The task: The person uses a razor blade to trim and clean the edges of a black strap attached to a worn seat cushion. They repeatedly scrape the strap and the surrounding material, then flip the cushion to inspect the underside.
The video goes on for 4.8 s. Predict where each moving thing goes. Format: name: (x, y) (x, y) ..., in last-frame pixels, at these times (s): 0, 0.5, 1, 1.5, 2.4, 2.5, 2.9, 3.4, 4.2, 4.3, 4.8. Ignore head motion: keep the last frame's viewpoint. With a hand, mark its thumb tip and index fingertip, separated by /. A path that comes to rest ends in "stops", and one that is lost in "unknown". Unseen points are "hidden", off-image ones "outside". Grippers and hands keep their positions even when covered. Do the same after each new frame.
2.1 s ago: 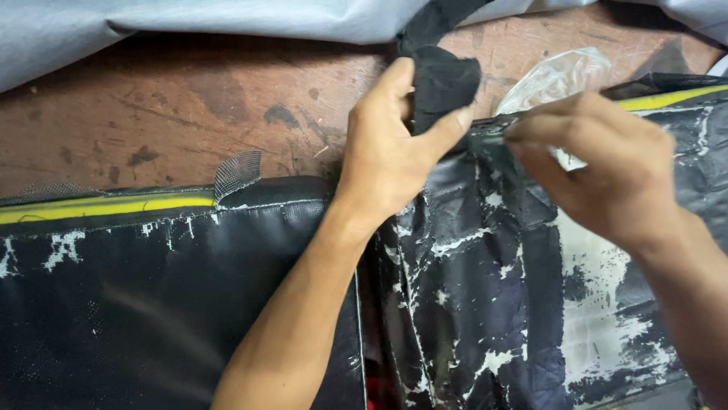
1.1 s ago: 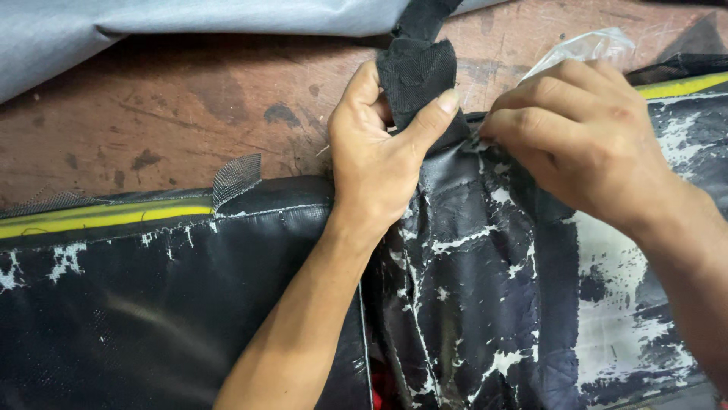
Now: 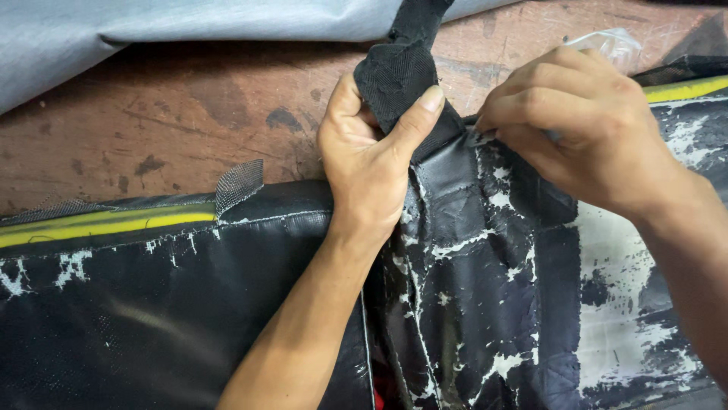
black webbing strap: (403, 82) (458, 89) (472, 122) (471, 106) (465, 72) (465, 66) (468, 54) (473, 48) (431, 34) (425, 29) (419, 30)
small razor blade: (477, 137) (559, 93) (499, 130) (448, 163) (444, 133) (445, 128) (486, 118) (543, 103) (474, 106) (479, 100) (483, 87)
left hand: (435, 101)/(414, 86) (459, 154)/(457, 92) (465, 148)/(481, 97) (447, 101)/(460, 75) (441, 67)/(426, 78) (441, 60)/(429, 61) (445, 62)/(433, 25) (501, 95)/(492, 77) (461, 62)/(464, 75) (456, 61)/(461, 73) (448, 54)/(454, 70)
right hand: (498, 133)/(491, 121) (580, 84)/(595, 72) (563, 155)/(580, 161) (488, 171)/(465, 161) (485, 142)/(466, 125) (482, 140)/(468, 126) (508, 129)/(514, 132) (556, 119)/(566, 102) (507, 103)/(490, 83) (514, 102)/(499, 78) (516, 100)/(496, 70)

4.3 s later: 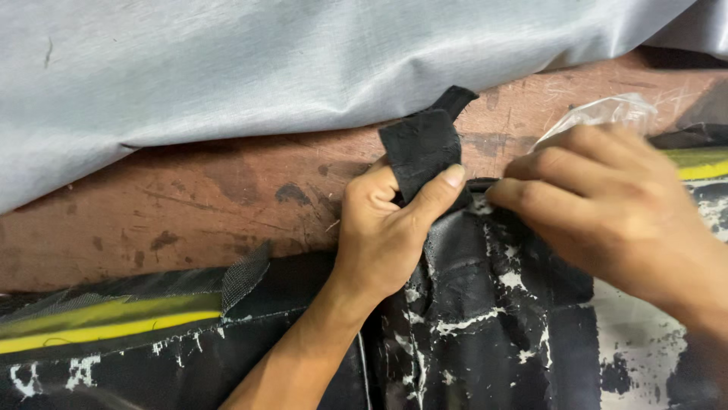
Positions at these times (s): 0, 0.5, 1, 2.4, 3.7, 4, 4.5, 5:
black webbing strap: (423, 146) (417, 147) (418, 148) (437, 130) (450, 133) (445, 119) (445, 110) (444, 110)
small razor blade: (483, 205) (486, 196) (480, 200) hidden (509, 185) hidden hidden hidden
left hand: (457, 178)/(463, 185) (448, 172)/(455, 183) (451, 173)/(457, 186) (440, 154)/(411, 196) (436, 171)/(419, 200) (431, 155)/(412, 188) (424, 156)/(423, 184) (424, 155)/(422, 185)
right hand: (521, 207)/(503, 188) (523, 209)/(499, 185) (520, 217)/(493, 190) (484, 220)/(440, 191) (526, 203)/(529, 185) (479, 199)/(471, 160) (443, 199)/(433, 170) (471, 221)/(440, 190)

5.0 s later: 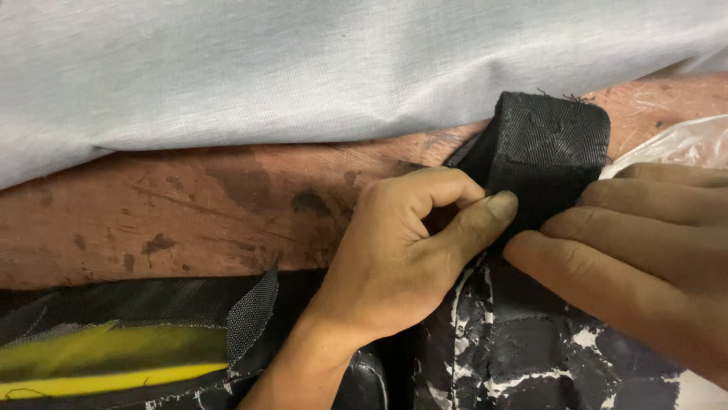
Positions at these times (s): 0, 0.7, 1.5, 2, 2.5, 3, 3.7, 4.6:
left hand: (510, 209)/(496, 243) (512, 205)/(498, 241) (512, 205)/(496, 248) (513, 207)/(497, 246) (536, 215)/(486, 254) (523, 208)/(488, 257) (522, 210)/(496, 260) (522, 204)/(487, 259)
right hand: (552, 291)/(512, 241) (572, 285)/(522, 227) (572, 284)/(512, 223) (565, 269)/(529, 229) (587, 276)/(558, 231) (568, 269)/(533, 227) (551, 258)/(524, 226) (586, 265)/(545, 225)

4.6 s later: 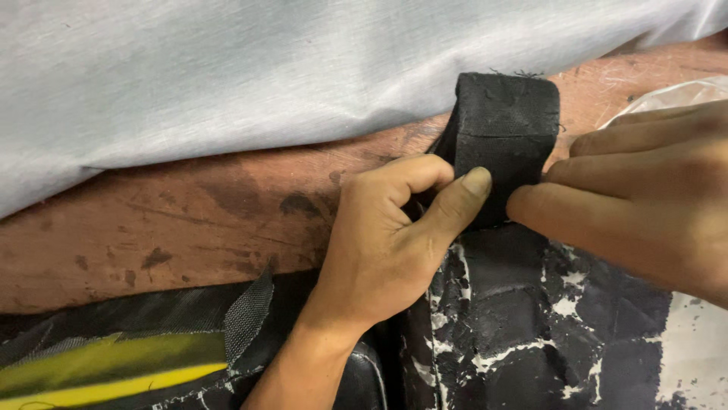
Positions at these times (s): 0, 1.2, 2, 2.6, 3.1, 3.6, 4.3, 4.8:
worn black cushion with large peeled patch: (586, 328) (586, 328) (586, 328) (586, 328) (586, 328) (690, 384) (662, 316) (711, 300)
black webbing strap: (505, 131) (482, 137) (497, 140) (594, 251) (503, 374) outside stops
small razor blade: hidden (576, 253) hidden hidden outside outside hidden hidden
left hand: (484, 179)/(460, 235) (499, 170)/(446, 231) (504, 190)/(509, 179) outside/(658, 393) outside outside/(467, 319) (598, 344)/(530, 289) outside
right hand: (559, 234)/(519, 201) (589, 274)/(596, 248) (508, 311)/(526, 308) outside outside outside outside outside

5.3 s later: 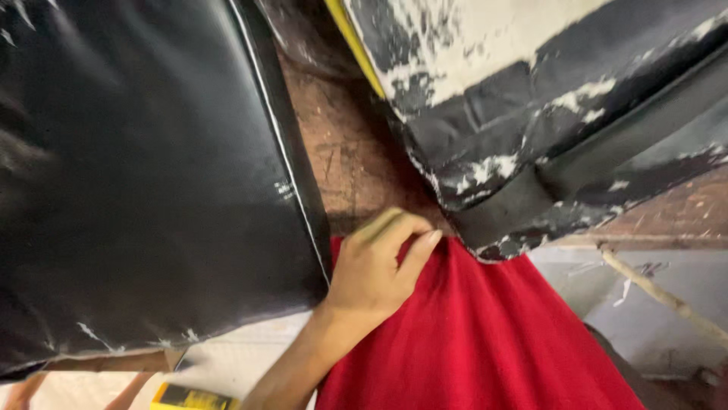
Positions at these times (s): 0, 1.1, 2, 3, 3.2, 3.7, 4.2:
worn black cushion with large peeled patch: hidden (566, 110) (551, 95) stops
black webbing strap: (603, 159) (654, 190) (671, 185) (667, 188) (668, 186) (669, 182) (667, 179)
small razor blade: hidden (558, 262) (544, 226) hidden hidden hidden hidden
left hand: (435, 231)/(427, 229) (563, 227)/(571, 192) (582, 211)/(580, 172) (578, 204)/(583, 161) (578, 204)/(582, 159) (576, 200)/(580, 161) (584, 197)/(586, 157)

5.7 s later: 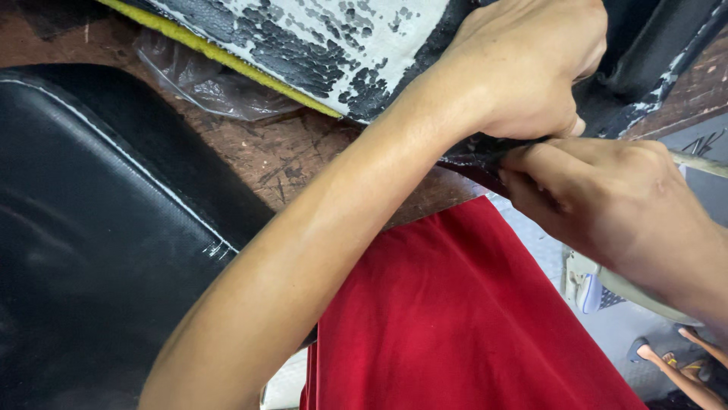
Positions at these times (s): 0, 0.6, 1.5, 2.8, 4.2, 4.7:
black webbing strap: (631, 71) (639, 69) (636, 69) (637, 69) (486, 159) (373, 243)
small razor blade: hidden hidden hidden hidden (619, 206) (513, 253)
left hand: (553, 121)/(534, 85) (565, 125)/(529, 84) (561, 123)/(524, 78) (569, 123)/(527, 84) (475, 279)/(465, 239) (380, 296)/(442, 272)
right hand: (517, 184)/(535, 182) (513, 191)/(529, 180) (506, 186)/(522, 176) (505, 187)/(520, 183) (635, 226)/(629, 212) (525, 260)/(524, 247)

